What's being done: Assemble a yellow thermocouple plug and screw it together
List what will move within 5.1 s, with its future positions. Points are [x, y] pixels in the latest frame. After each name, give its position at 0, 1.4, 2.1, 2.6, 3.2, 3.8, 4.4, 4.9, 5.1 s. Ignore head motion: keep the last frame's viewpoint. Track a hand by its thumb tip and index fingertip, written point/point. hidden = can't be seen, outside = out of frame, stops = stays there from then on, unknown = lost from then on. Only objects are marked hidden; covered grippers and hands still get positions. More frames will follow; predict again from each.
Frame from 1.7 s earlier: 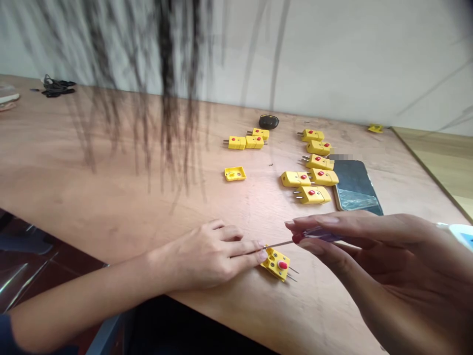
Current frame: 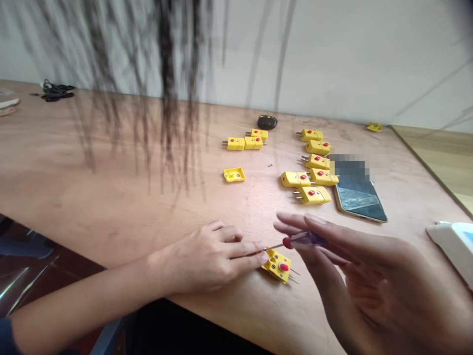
purple-handled screwdriver: [297, 240] [301, 245] [300, 247] [310, 246] [300, 242] [307, 240] [309, 243] [363, 230] [406, 189]
left hand: [250, 262]/[265, 258] [249, 266]/[264, 260] [248, 266]/[264, 260] [249, 267]/[265, 261] [249, 267]/[266, 260] [246, 272]/[266, 259] [247, 273]/[268, 257] [249, 264]/[264, 253] [264, 176]/[263, 181]
right hand: [293, 251]/[296, 226] [288, 247]/[323, 254] [295, 254]/[318, 254] [290, 246]/[323, 255] [289, 248]/[311, 241] [307, 247]/[326, 249] [313, 248]/[335, 253] [344, 229]/[403, 219] [393, 190]/[434, 174]

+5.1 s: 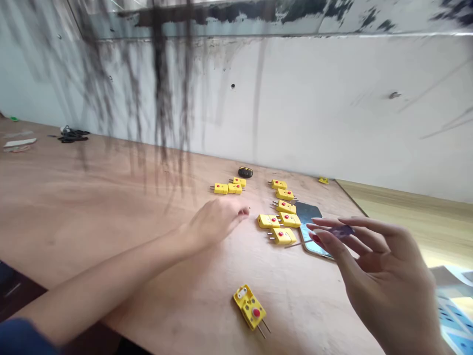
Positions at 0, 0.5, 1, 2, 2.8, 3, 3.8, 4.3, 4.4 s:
purple-handled screwdriver: [325, 236] [320, 241] [318, 257] [302, 264] [286, 274] [283, 273] [270, 268] [262, 265] [267, 267]
yellow thermocouple plug body: [250, 307] [250, 307] [250, 307] [250, 307] [254, 309] [253, 309] [258, 299] [261, 290] [261, 291]
left hand: [244, 220]/[244, 223] [258, 205]/[253, 199] [251, 264]/[254, 249] [251, 260]/[253, 256] [252, 322]/[269, 266] [252, 316]/[267, 270] [247, 295]/[250, 292] [255, 293]/[255, 293] [255, 293]/[255, 293]
right hand: [318, 236]/[337, 227] [316, 239]/[321, 233] [318, 254]/[340, 253] [303, 267]/[301, 248] [280, 279]/[282, 258] [279, 280]/[279, 258] [264, 306]/[236, 269] [267, 275]/[249, 244] [262, 274]/[254, 255]

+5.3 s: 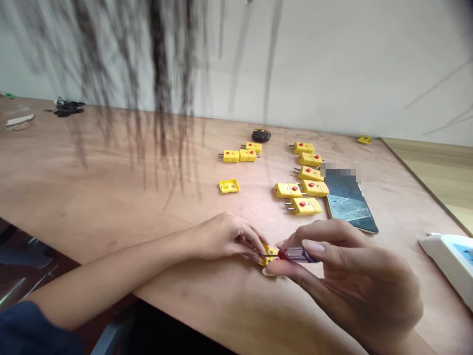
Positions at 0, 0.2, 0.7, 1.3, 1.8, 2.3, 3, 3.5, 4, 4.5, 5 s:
yellow thermocouple plug body: [270, 256] [272, 261] [270, 260] [272, 262] [255, 268] [260, 269] stops
left hand: [262, 262]/[270, 265] [263, 261]/[270, 265] [261, 267]/[267, 265] [261, 267]/[265, 262] [259, 256]/[266, 260] [259, 298]/[279, 257] [265, 300]/[281, 263] [265, 299]/[275, 265] [268, 300]/[269, 269] [266, 299]/[273, 267] [270, 294]/[276, 265]
right hand: [275, 264]/[304, 244] [289, 262]/[300, 242] [296, 263]/[311, 263] [291, 259]/[295, 256] [280, 253]/[300, 250] [293, 254]/[309, 253] [284, 260]/[309, 262] [285, 258]/[307, 258] [282, 253]/[294, 248] [296, 255]/[277, 248] [293, 268]/[275, 233]

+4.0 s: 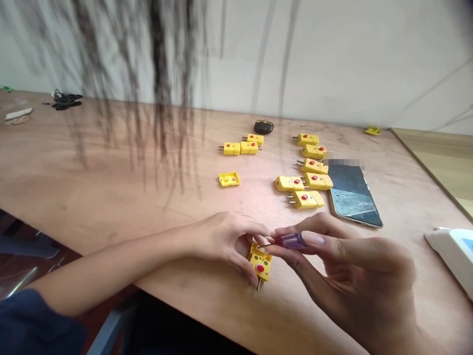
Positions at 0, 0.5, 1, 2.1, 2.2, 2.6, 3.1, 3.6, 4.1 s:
purple-handled screwdriver: [285, 241] [284, 242] [281, 245] [339, 229] [350, 209] [340, 231] [327, 258] stops
yellow thermocouple plug body: [260, 262] [260, 262] [261, 262] [265, 247] [254, 234] [244, 230] stops
yellow plug cover: [229, 179] [229, 179] [229, 179] [229, 179] [229, 179] [229, 179] [231, 178] [229, 195] [243, 197]
left hand: [265, 291]/[267, 261] [263, 291]/[272, 259] [268, 286]/[275, 258] [283, 280]/[263, 238] [273, 265]/[246, 224] [219, 173]/[222, 172] [226, 184]/[222, 173] [228, 193]/[223, 190] [227, 187]/[231, 190]
right hand: [280, 245]/[293, 241] [294, 248]/[275, 241] [291, 260]/[273, 226] [325, 226]/[368, 224] [319, 211]/[330, 201] [274, 213]/[266, 206] [266, 220]/[257, 214] [256, 206]/[243, 195] [241, 207]/[237, 187]

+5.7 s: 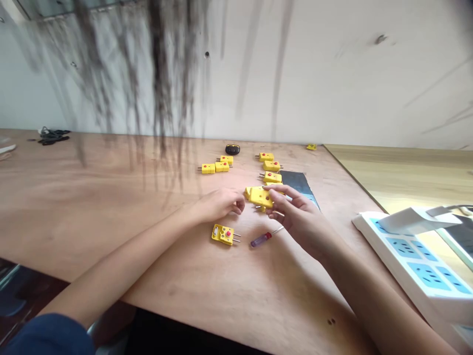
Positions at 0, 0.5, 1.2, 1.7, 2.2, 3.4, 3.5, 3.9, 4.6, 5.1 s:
purple-handled screwdriver: [266, 238] [266, 238] [266, 238] [266, 238] [266, 238] [266, 238] [266, 238] [266, 238] [260, 225] [243, 235]
yellow thermocouple plug body: [223, 235] [223, 235] [222, 247] [225, 251] [226, 252] stops
yellow plug cover: [259, 197] [228, 229] [222, 236] [223, 246] [225, 249] stops
left hand: [234, 208]/[239, 214] [200, 224]/[226, 221] [202, 262]/[220, 258] [190, 256]/[204, 249] [199, 248]/[209, 254] [220, 250]/[228, 254] [219, 249]/[228, 253] [225, 258]/[227, 239] [223, 252]/[223, 224] [225, 253]/[226, 231]
right hand: [269, 192]/[263, 192] [233, 229]/[232, 227] [227, 242]/[231, 246] [231, 252]/[221, 253] [234, 255]/[224, 251] [232, 258]/[222, 250] [231, 258]/[220, 249] [267, 244]/[250, 237] [263, 226]/[265, 220] [245, 238]/[243, 223]

